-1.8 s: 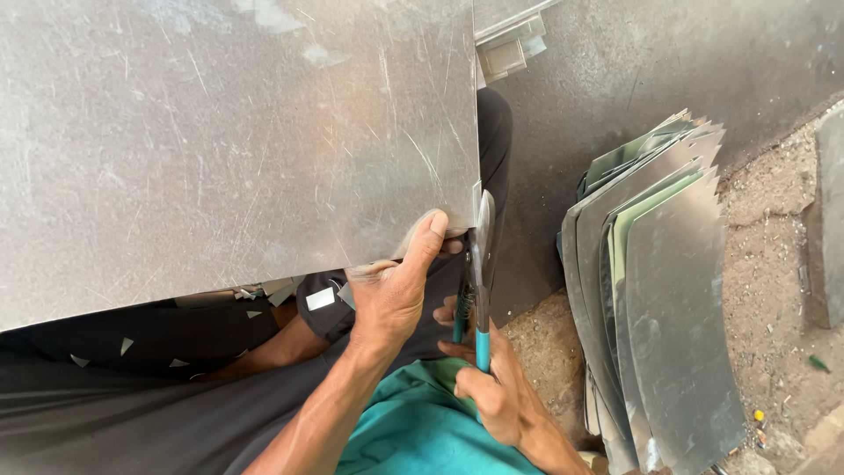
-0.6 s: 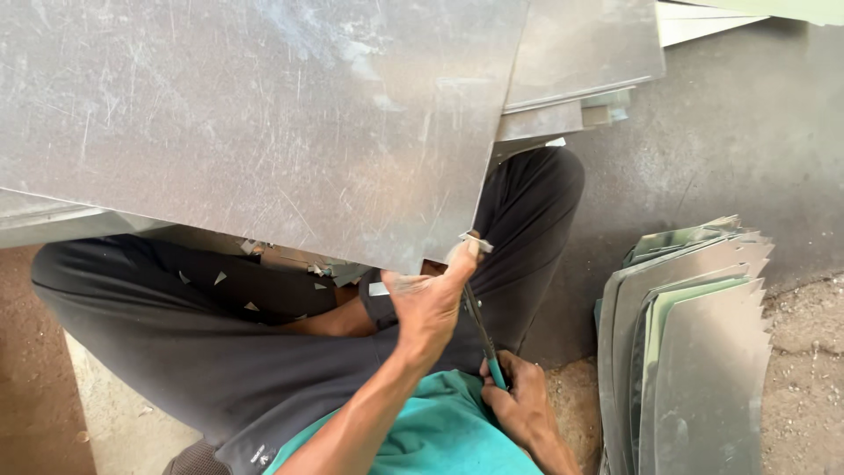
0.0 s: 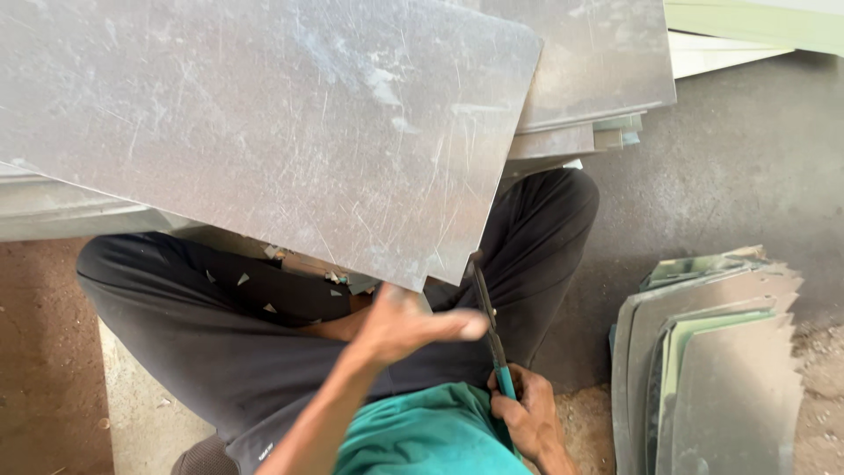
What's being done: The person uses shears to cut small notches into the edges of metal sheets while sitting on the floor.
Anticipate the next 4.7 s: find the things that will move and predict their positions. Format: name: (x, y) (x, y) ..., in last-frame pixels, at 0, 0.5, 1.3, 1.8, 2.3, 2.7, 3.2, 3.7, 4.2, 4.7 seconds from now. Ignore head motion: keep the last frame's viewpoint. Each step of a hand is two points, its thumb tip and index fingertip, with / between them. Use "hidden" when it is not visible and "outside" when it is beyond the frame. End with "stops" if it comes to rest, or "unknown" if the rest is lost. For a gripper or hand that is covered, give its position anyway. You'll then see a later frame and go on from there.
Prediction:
teal-handled metal shears: (492, 332) (482, 334) (324, 300) (367, 313) (408, 306) (442, 301) (513, 315) (512, 313) (515, 306) (504, 288)
curved silver metal sheet: (277, 119) (328, 86) (288, 96) (329, 70) (304, 116) (327, 52) (369, 124) (368, 148) (364, 155) (345, 156)
left hand: (468, 325)/(428, 244) (415, 232)/(433, 231) (242, 253)/(246, 245) (282, 276)/(274, 259) (301, 242)/(301, 263) (289, 234)/(328, 239) (484, 221)/(482, 214) (479, 245)/(478, 237) (477, 253)/(478, 242) (469, 260)/(472, 250)
right hand: (496, 396)/(495, 386) (493, 392)/(490, 384) (352, 378)/(323, 349) (376, 336)/(369, 319) (414, 319)/(408, 303) (483, 356)/(454, 351) (510, 385)/(488, 331) (498, 370)/(477, 326) (507, 376)/(502, 341) (491, 349)/(487, 321)

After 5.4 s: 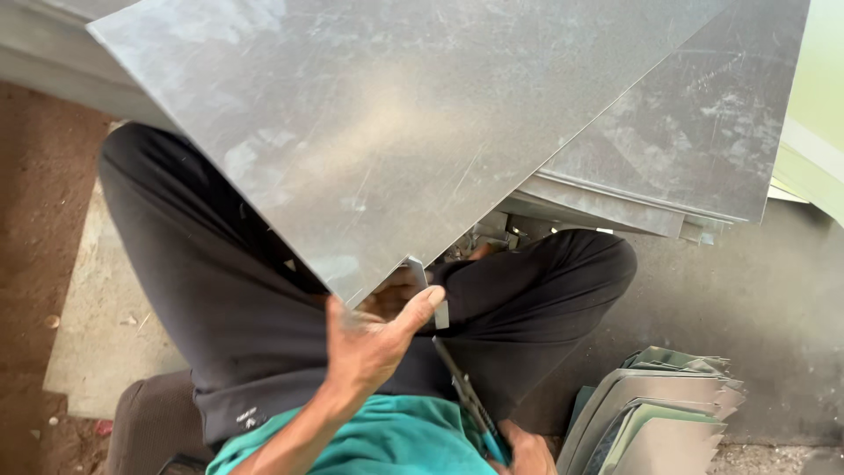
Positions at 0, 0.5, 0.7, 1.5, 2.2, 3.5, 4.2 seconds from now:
teal-handled metal shears: (468, 398) (489, 377) (485, 371) (487, 381) (479, 391) (367, 328) (436, 339)
curved silver metal sheet: (389, 112) (416, 131) (416, 131) (416, 131) (416, 131) (346, 88) (365, 133)
left hand: (430, 296)/(416, 283) (153, 401)/(139, 381) outside outside (219, 385)/(216, 352) (235, 294)/(225, 249) (381, 275)/(378, 255)
right hand: (492, 465)/(498, 429) (499, 432)/(502, 398) (504, 432)/(504, 395) (506, 433)/(502, 407) (501, 445)/(495, 440) (394, 390)/(386, 383) (449, 426)/(434, 350)

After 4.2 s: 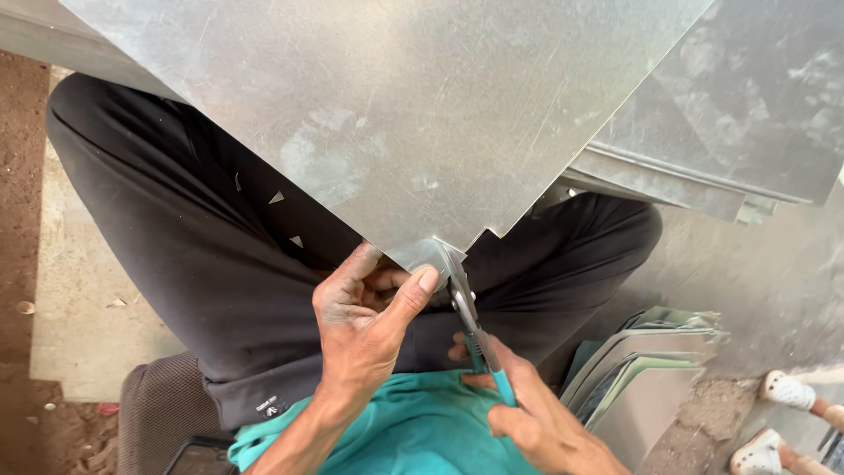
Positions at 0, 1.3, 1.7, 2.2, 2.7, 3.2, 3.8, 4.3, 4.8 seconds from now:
teal-handled metal shears: (475, 330) (481, 362) (472, 356) (464, 352) (455, 328) (459, 323) (504, 378) (507, 368) (493, 361)
curved silver metal sheet: (396, 99) (423, 97) (425, 96) (423, 92) (423, 90) (425, 89) (424, 75) (474, 68) (475, 50)
left hand: (431, 277)/(422, 251) (424, 289)/(414, 260) (423, 285)/(405, 243) (420, 287)/(405, 244) (415, 283)/(401, 241) (417, 281)/(402, 238) (415, 269)/(395, 250) (431, 264)/(425, 248) (412, 250)/(414, 246)
right hand: (502, 426)/(469, 338) (516, 461)/(469, 397) (511, 456)/(450, 376) (505, 445)/(457, 377) (494, 417)/(435, 347) (491, 403)/(462, 369) (532, 464)/(536, 445) (523, 452)/(521, 422) (509, 443)/(506, 415)

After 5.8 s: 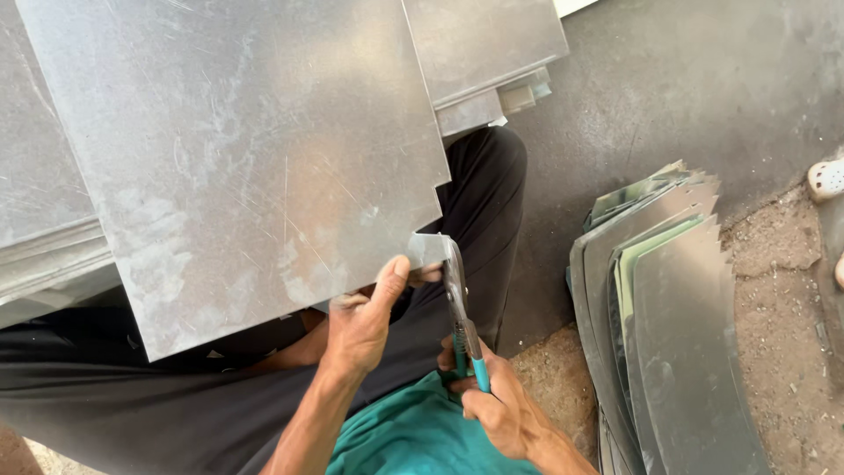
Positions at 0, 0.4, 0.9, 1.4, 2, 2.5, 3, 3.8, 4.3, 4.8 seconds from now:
teal-handled metal shears: (463, 319) (473, 308) (460, 319) (429, 372) (366, 372) (457, 361) (409, 367) stops
curved silver metal sheet: (244, 152) (256, 156) (258, 156) (275, 147) (265, 146) (376, 83) (271, 149) (706, 296) (705, 337) (705, 337)
left hand: (406, 265)/(422, 266) (411, 268)/(412, 262) (418, 259)/(418, 248) (227, 354)/(224, 341) (221, 378)/(188, 377) (399, 308)/(396, 294) (233, 268)/(250, 253) (667, 334)/(641, 332) (357, 321)/(380, 289) (256, 360)/(264, 327)
right hand: (466, 400)/(444, 350) (473, 376)/(470, 372) (469, 386)/(462, 374) (469, 436)/(433, 400) (418, 415)/(418, 402) (471, 399)/(468, 380) (447, 271)/(429, 244) (668, 408)/(658, 397) (447, 312)/(441, 299) (360, 324)/(364, 300)

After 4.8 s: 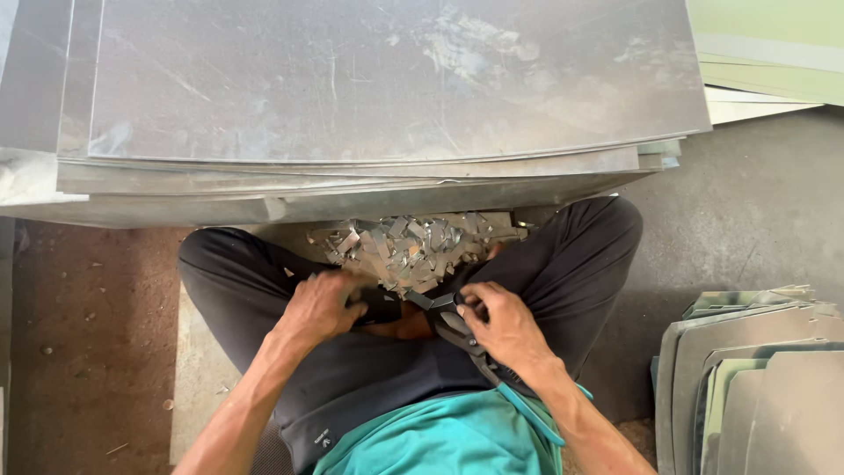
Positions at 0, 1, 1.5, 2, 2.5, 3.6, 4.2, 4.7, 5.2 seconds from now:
teal-handled metal shears: (491, 369) (491, 369) (491, 369) (478, 371) (500, 332) (498, 339) (475, 305) (429, 332) (372, 310)
curved silver metal sheet: (396, 73) (396, 73) (396, 73) (396, 73) (396, 73) (396, 73) (436, 82) (464, 100) (439, 102)
left hand: (361, 308)/(374, 284) (326, 310)/(315, 281) (325, 260)/(307, 225) (443, 296)/(442, 291) (451, 296)/(459, 295) (480, 321)/(496, 348) (240, 169)/(188, 146) (226, 308)/(232, 295) (233, 321)/(225, 317)
right hand: (454, 304)/(462, 287) (427, 290)/(434, 263) (445, 306)/(450, 283) (540, 408)/(530, 369) (529, 404)/(521, 379) (503, 365)/(517, 368) (471, 353)/(472, 347) (456, 356)/(434, 349) (402, 340)/(378, 326)

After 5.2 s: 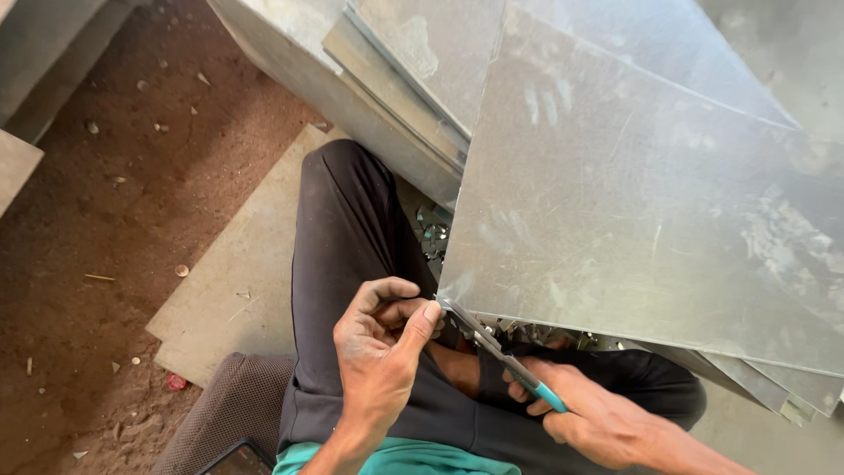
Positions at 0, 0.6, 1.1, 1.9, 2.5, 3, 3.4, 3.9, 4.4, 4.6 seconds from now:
teal-handled metal shears: (504, 356) (536, 397) outside (556, 430) (566, 436) outside outside outside outside outside
curved silver metal sheet: (659, 211) (654, 202) (554, 213) (622, 235) (622, 243) (529, 203) (549, 218) (539, 220) (543, 208) (540, 221)
left hand: (434, 306)/(419, 292) (407, 217)/(445, 229) (548, 317)/(565, 325) (530, 335)/(533, 340) (555, 251)/(534, 286) (677, 393)/(664, 392) (711, 412)/(699, 403) (699, 407)/(691, 396) (683, 379)/(668, 363) (585, 353)/(572, 336)
right hand: (554, 425)/(508, 379) (579, 457)/(572, 450) outside outside/(553, 463) outside outside outside outside outside outside

